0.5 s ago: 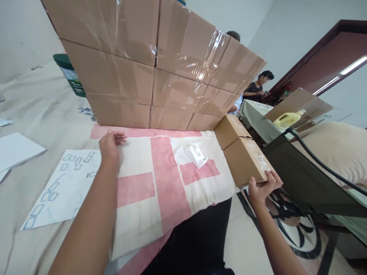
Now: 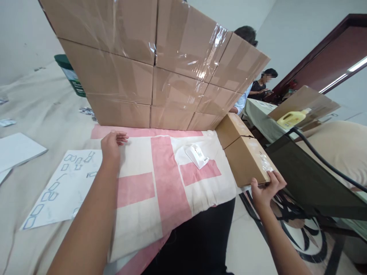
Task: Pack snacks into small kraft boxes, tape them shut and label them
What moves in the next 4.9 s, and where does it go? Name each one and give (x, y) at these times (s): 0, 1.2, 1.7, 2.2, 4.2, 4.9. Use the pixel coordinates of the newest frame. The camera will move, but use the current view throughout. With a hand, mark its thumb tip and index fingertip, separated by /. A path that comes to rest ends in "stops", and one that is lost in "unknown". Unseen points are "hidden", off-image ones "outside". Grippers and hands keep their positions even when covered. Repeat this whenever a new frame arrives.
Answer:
sealed kraft box with black print: (249, 161) (241, 147) stops
green snack canister: (72, 75) (72, 75) (72, 75) (31, 72) outside (142, 132)
kraft box with white sticker scrap: hidden (81, 70) (81, 70) (65, 61) (179, 181) (157, 172)
left hand: (113, 132)/(125, 135) outside (35, 53)/(45, 59) (13, 57)/(23, 61) unknown
right hand: (252, 179)/(266, 173) (167, 148)/(164, 134) (60, 75)/(83, 67) (53, 76)/(46, 70) (204, 272)/(193, 161) (138, 157)/(159, 98)

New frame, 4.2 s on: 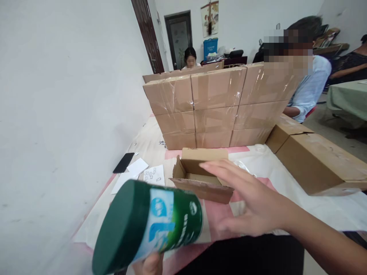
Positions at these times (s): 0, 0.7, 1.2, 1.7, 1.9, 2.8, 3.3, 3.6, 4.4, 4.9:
green snack canister: (152, 225) (190, 155) (200, 173) (193, 177) (193, 178) (197, 165) stops
kraft box with white sticker scrap: (201, 177) (200, 181) (198, 182) (193, 176) (194, 174) (197, 175) (206, 180) stops
left hand: (142, 239)/(141, 208) (172, 164)/(175, 152) (162, 170)/(168, 156) (161, 173)/(169, 158) (162, 172)/(169, 158) (158, 173)/(168, 157) (182, 173)/(181, 165) (173, 170)/(180, 170) (178, 173)/(181, 169) (183, 174)/(184, 176)
right hand: (217, 228)/(204, 168) (188, 169)/(197, 132) (208, 185)/(192, 154) (204, 189)/(188, 164) (205, 189)/(187, 166) (208, 164)/(205, 167) (232, 167)/(229, 154) (234, 182)/(233, 158) (233, 175)/(232, 159) (231, 177)/(224, 172)

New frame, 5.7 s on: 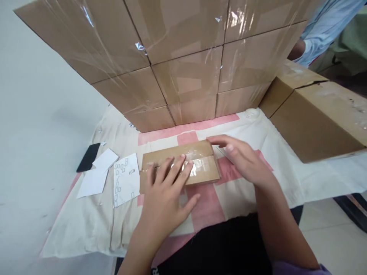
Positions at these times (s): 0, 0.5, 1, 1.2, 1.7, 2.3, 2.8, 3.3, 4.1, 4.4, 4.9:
kraft box with white sticker scrap: (182, 165) (171, 158) (161, 160) stops
left hand: (189, 188)/(187, 163) (178, 173)/(183, 155) (243, 164)/(240, 143) (242, 162)/(237, 140) (240, 162)/(227, 137) (239, 161)/(225, 138) (240, 160)/(222, 137) (242, 160)/(221, 137) (240, 157)/(241, 159) (240, 158)/(240, 161) (241, 162)/(242, 166)
right hand: (225, 146)/(211, 143) (253, 126)/(238, 129) (254, 127)/(240, 129) (253, 127)/(241, 128) (237, 140)/(237, 130) (238, 152)/(231, 139) (244, 156)/(233, 144) (245, 159)/(235, 151) (253, 156)/(246, 147) (243, 160)/(237, 155) (244, 160)/(237, 157)

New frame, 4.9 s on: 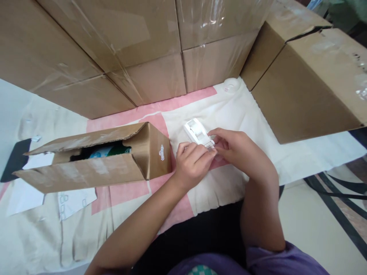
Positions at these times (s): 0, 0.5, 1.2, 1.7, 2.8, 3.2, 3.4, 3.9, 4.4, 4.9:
white tape dispenser: (199, 134) (201, 139) stops
left hand: (212, 152)/(214, 156) (215, 158)/(219, 162) (217, 157)/(218, 163) (218, 157)/(218, 164) (217, 156)/(215, 167) (219, 158)/(216, 167) (219, 157)/(219, 164) (224, 157)/(217, 151) (219, 154)/(207, 136) (218, 154)/(207, 133)
right hand: (217, 148)/(208, 144) (218, 152)/(207, 144) (217, 151)/(211, 144) (219, 152)/(211, 145) (206, 146)/(206, 141) (207, 143)/(212, 152) (216, 136)/(216, 147) (213, 152)/(224, 166) (214, 157)/(216, 165) (216, 153)/(219, 164)

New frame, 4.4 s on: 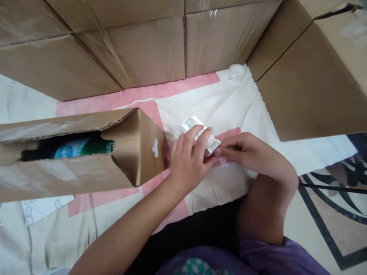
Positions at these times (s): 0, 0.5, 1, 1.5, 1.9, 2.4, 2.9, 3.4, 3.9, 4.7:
right hand: (216, 155)/(218, 164) (218, 150)/(220, 162) (219, 150)/(220, 162) (218, 150)/(224, 161) (221, 153)/(224, 164) (220, 154)/(226, 164) (215, 151)/(221, 162) (217, 151)/(223, 163) (218, 151)/(222, 163) (224, 156)/(224, 165)

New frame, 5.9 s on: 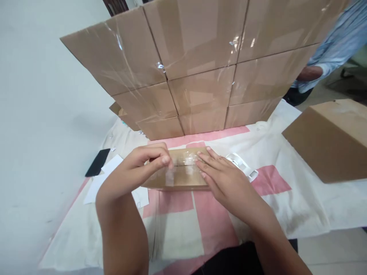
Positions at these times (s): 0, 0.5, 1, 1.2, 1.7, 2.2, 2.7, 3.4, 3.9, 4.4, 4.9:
strip of clear tape: (171, 170) (149, 165) (155, 165) (153, 166) (172, 156) (178, 159) (178, 158) (179, 159) (179, 157) (180, 158) (182, 161)
left hand: (169, 162)/(167, 175) (148, 159)/(150, 148) (150, 165)/(156, 138) (150, 166)/(151, 131) (173, 158)/(178, 135) (175, 155)/(184, 141) (175, 151)/(182, 140) (178, 152)/(182, 144) (180, 147)/(181, 142) (180, 146)/(183, 145) (182, 157)/(185, 148)

